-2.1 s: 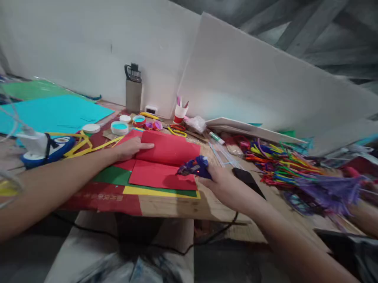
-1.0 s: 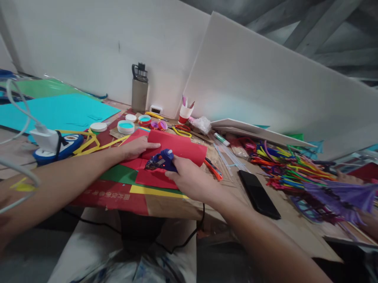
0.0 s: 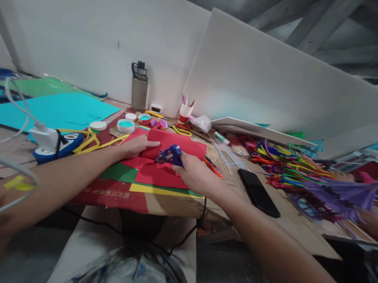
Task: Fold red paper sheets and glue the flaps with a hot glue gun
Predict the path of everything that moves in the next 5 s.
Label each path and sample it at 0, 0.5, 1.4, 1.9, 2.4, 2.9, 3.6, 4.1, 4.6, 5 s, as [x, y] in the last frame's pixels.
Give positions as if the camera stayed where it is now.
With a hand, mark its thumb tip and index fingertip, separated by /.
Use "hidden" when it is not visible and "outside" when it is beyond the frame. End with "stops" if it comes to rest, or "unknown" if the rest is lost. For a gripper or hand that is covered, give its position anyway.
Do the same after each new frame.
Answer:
blue hot glue gun: [172, 156] [176, 161] [185, 166] [194, 166] [216, 167] [207, 165] [204, 162] [208, 165] [219, 168] [218, 167]
layered red paper sheets: [165, 167] [167, 154] [171, 158] stops
right hand: [172, 165]/[174, 162] [177, 171]/[178, 169] [188, 176]/[190, 177] [196, 177]/[198, 177] [219, 176]/[221, 180] [209, 173]/[210, 174] [203, 170]/[205, 170] [207, 173]/[205, 169] [219, 175]/[219, 177] [219, 174]/[220, 175]

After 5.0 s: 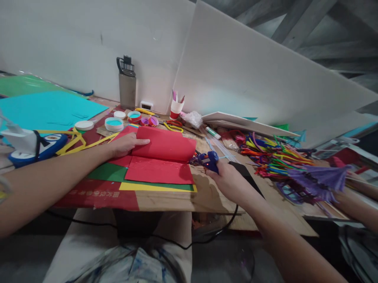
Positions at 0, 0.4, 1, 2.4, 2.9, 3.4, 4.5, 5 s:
blue hot glue gun: [209, 161] [213, 166] [209, 162] [200, 141] [202, 144] stops
layered red paper sheets: [162, 156] [162, 156] [162, 156] [161, 157] [154, 154] stops
left hand: [153, 142]/[153, 142] [153, 141]/[153, 141] [153, 141]/[153, 141] [160, 153]/[163, 148] [162, 172]/[161, 148] [159, 174]/[161, 147] [156, 145]/[149, 135] [152, 136]/[147, 131]
right hand: [208, 168]/[209, 169] [214, 174]/[214, 173] [207, 168]/[208, 163] [194, 137]/[195, 134] unknown

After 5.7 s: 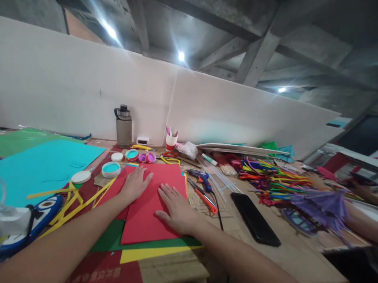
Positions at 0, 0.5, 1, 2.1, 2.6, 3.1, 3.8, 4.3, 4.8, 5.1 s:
layered red paper sheets: [155, 200] [155, 200] [155, 200] [157, 200] [157, 186] [156, 184] [155, 182] [159, 183] stops
left hand: [151, 175]/[146, 169] [146, 179]/[142, 169] [142, 171]/[137, 173] [149, 180]/[144, 179] [142, 170]/[140, 168] [144, 174]/[140, 171] [141, 177]/[137, 173] [151, 180]/[155, 191] [152, 209]/[151, 208] [156, 211]/[155, 208]
right hand: [156, 213]/[158, 190] [159, 211]/[160, 190] [158, 214]/[159, 192] [159, 212]/[159, 193] [178, 187]/[181, 176] [178, 186]/[182, 176] [164, 211]/[160, 206] [172, 198]/[174, 203] [177, 196]/[177, 200] [179, 199]/[181, 203]

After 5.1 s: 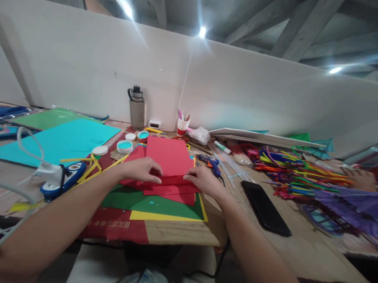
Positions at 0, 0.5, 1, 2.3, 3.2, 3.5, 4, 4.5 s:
blue hot glue gun: [213, 164] [212, 163] [211, 160] [202, 181] [216, 180] [218, 181] [217, 182] [220, 183]
left hand: [161, 182]/[161, 181] [165, 183]/[167, 183] [168, 179]/[165, 180] stops
right hand: [185, 176]/[186, 181] [214, 158]/[216, 162] [213, 164]/[213, 165] [203, 189]/[199, 178] [217, 189]/[214, 183] [219, 190]/[216, 184] [218, 190]/[215, 186] [220, 191]/[218, 190]

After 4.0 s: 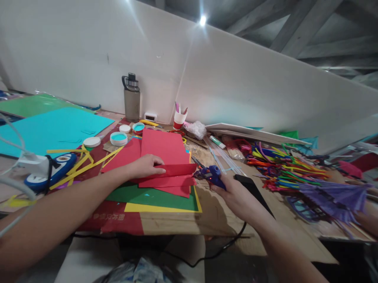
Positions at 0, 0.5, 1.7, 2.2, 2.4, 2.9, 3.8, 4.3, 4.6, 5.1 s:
blue hot glue gun: [211, 175] [214, 176] [198, 179] [189, 179] [193, 179] [195, 180] [192, 180] [189, 179] [183, 177] [162, 175]
left hand: [165, 171]/[160, 173] [165, 171]/[161, 173] [154, 172]/[154, 173] [154, 167]/[145, 171] [156, 172]/[154, 173] [157, 175]/[155, 176] [156, 168]/[160, 165] [152, 187]/[156, 180] [150, 177]/[152, 177] [151, 169]/[152, 170]
right hand: [213, 183]/[209, 179] [214, 184]/[212, 183] [200, 188]/[198, 187] [191, 189]/[187, 181] [193, 188]/[188, 179] [196, 188]/[191, 178] [194, 189]/[188, 179] [189, 189]/[185, 176] [184, 188]/[180, 180] [165, 186]/[161, 177]

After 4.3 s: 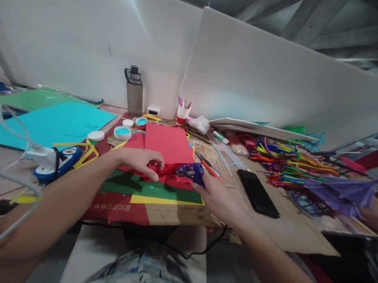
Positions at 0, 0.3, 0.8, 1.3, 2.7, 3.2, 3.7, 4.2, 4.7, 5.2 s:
blue hot glue gun: [193, 172] [187, 170] [167, 168] [167, 171] [191, 171] [212, 171] [216, 172] [208, 173] [208, 173] [216, 175]
left hand: [157, 179]/[160, 173] [154, 170]/[156, 170] [155, 162]/[156, 164] [158, 163]/[156, 163] [156, 163]/[155, 163] [157, 163]/[154, 164] [157, 163]/[155, 163] stops
right hand: [193, 182]/[189, 169] [188, 181]/[184, 174] [169, 179]/[166, 170] [170, 183]/[166, 175] [193, 181]/[191, 179] [210, 178]/[209, 178] [215, 178]/[213, 175] [207, 182]/[206, 183] [207, 182]/[206, 178] [214, 182]/[217, 185]

